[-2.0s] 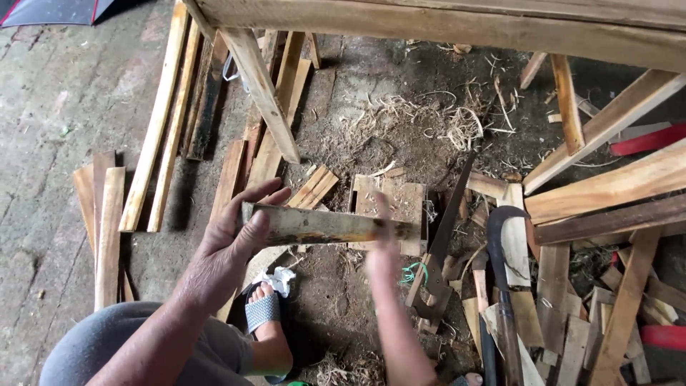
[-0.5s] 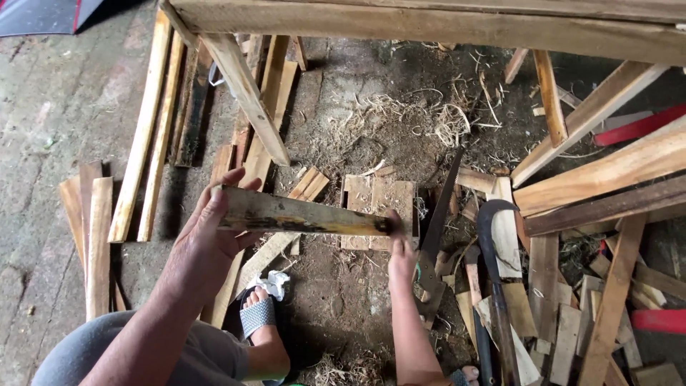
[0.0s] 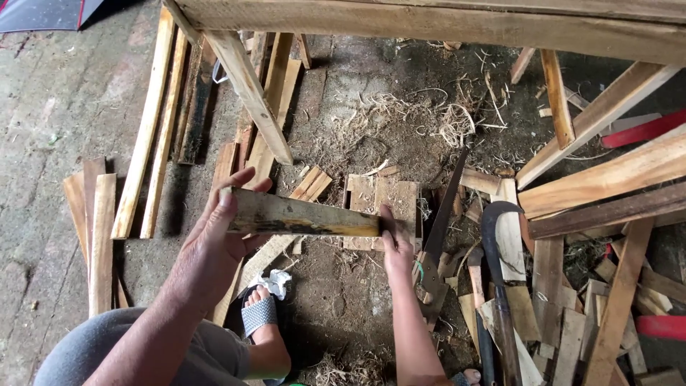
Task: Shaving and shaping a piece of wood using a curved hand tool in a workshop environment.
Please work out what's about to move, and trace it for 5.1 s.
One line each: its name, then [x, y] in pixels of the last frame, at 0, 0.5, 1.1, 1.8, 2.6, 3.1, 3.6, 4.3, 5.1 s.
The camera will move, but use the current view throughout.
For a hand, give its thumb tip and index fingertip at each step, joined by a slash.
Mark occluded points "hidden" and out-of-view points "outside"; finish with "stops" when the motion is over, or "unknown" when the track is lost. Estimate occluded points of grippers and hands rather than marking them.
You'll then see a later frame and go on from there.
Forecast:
folded piece of sandpaper: [384, 220] [372, 215] [389, 222] [378, 220] [345, 212] [389, 230] [333, 212] [289, 234] [390, 219]
left hand: [228, 197]/[253, 170] [236, 209]/[250, 166] [259, 241]/[261, 186] [251, 242]/[247, 217] [232, 230]/[243, 203] [243, 223]/[235, 214] [248, 232]/[262, 187] [237, 231]/[248, 191] [239, 229]/[244, 175]
right hand: [380, 229]/[384, 214] [369, 227]/[371, 203] [384, 225]/[388, 202] [368, 232]/[371, 209] [347, 236]/[347, 210] [390, 241]/[390, 225] [335, 236]/[331, 207] [303, 247]/[285, 234] [380, 222]/[379, 205]

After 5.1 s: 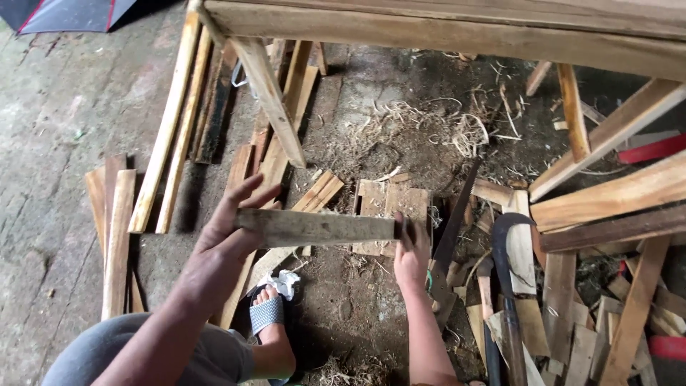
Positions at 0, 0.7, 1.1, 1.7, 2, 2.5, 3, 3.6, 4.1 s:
short flat wooden slat: [322, 228] [324, 226] [325, 227] [343, 240] [333, 242] [332, 244] [332, 239] [325, 224] [329, 203]
folded piece of sandpaper: [401, 227] [390, 225] [324, 225] [324, 226] [403, 231] [405, 230] [402, 227] [394, 230] [338, 280]
left hand: [256, 229]/[263, 176] [277, 233]/[268, 174] [272, 236]/[269, 173] [274, 268]/[287, 182] [265, 264]/[293, 196] [268, 260]/[292, 203] [270, 253]/[291, 202] [266, 230]/[265, 174] [273, 201]/[276, 150]
right hand: [391, 229]/[392, 212] [391, 238]/[386, 219] [332, 251]/[321, 226] [340, 257]/[336, 228] [393, 237]/[393, 212] [402, 240]/[403, 214] [391, 240]/[397, 213] [392, 244]/[395, 224] [420, 268]/[440, 255]

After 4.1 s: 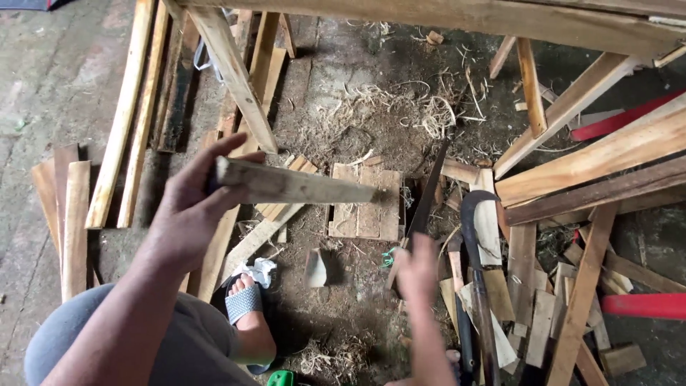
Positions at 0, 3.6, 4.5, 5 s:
short flat wooden slat: [300, 187] [306, 213] stops
curved billhook knife: [474, 259] hidden [307, 264] [298, 262]
left hand: [242, 187]/[242, 136] [257, 244]/[251, 223] [261, 247]/[255, 223] [254, 241]/[256, 220]

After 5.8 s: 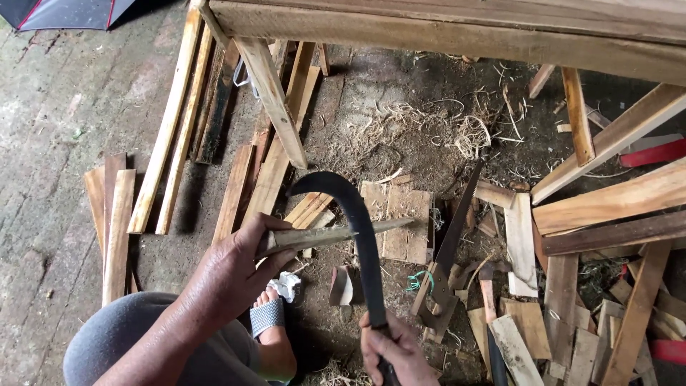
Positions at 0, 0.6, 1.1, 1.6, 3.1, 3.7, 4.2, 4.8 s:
curved billhook knife: [373, 289] [392, 285] [388, 286] [373, 297] [390, 286] [379, 297] [376, 297] [391, 285]
left hand: [290, 260]/[282, 236] [289, 266]/[290, 246] [280, 267]/[295, 241] [277, 260]/[293, 240] [302, 256]/[294, 234] [298, 257]/[286, 235] [294, 258]/[288, 239] [290, 267]/[297, 240]
right hand: [373, 330]/[363, 324] [381, 318]/[374, 314] [378, 320]/[370, 315] [368, 334]/[362, 329] [378, 321]/[373, 318] [372, 334]/[365, 327] [369, 335]/[361, 329] [380, 314]/[371, 313]

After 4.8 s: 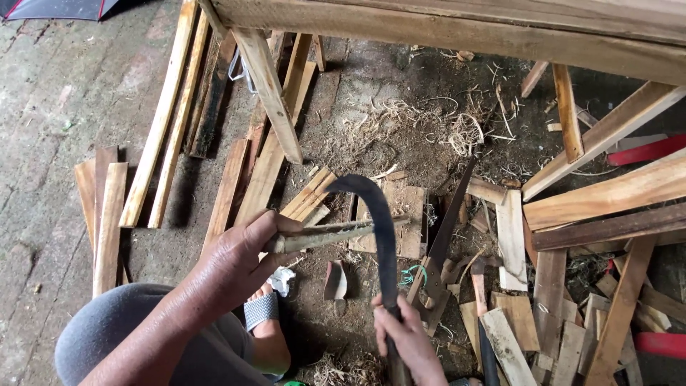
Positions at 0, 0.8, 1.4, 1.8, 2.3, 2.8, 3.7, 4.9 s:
curved billhook knife: [388, 280] [379, 286] [334, 284] [352, 278] [335, 281] [332, 281] [336, 277] [343, 277]
left hand: [289, 261]/[296, 234] [300, 244]/[289, 228] [294, 239]/[283, 211] [292, 249]/[295, 225] [292, 250]/[295, 226] [289, 240]/[285, 221] [297, 245]/[292, 224] [295, 241]/[286, 219]
right hand: [378, 308]/[369, 307] [369, 341]/[378, 297] [350, 331]/[358, 290] [357, 323]/[365, 283] [352, 335]/[359, 295] [350, 335]/[359, 295] [353, 334]/[361, 301] [351, 334]/[364, 292]

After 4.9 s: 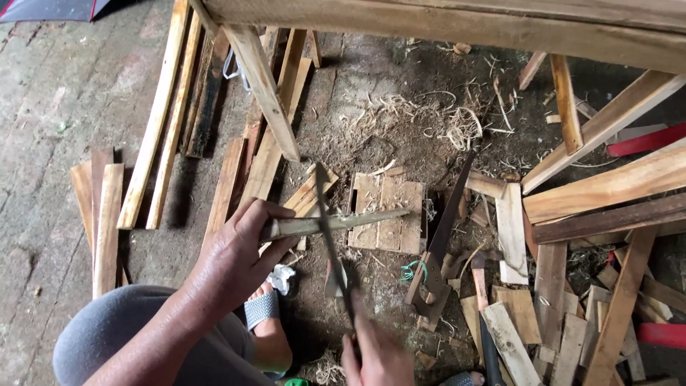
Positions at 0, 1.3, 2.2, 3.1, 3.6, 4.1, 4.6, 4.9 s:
curved billhook knife: [341, 279] [340, 279] [337, 279] [325, 282] [357, 281] [368, 277] [366, 284] [376, 275]
left hand: [291, 243]/[281, 222] [293, 243]/[280, 220] [288, 240]/[276, 216] [293, 246]/[294, 230] [289, 249]/[292, 220] stops
right hand: [350, 335]/[361, 293] [351, 336]/[358, 294] [349, 332]/[359, 290] [345, 344]/[355, 306] [360, 330]/[368, 288] [363, 324]/[378, 282] [362, 323]/[377, 281] [374, 313]/[386, 275]

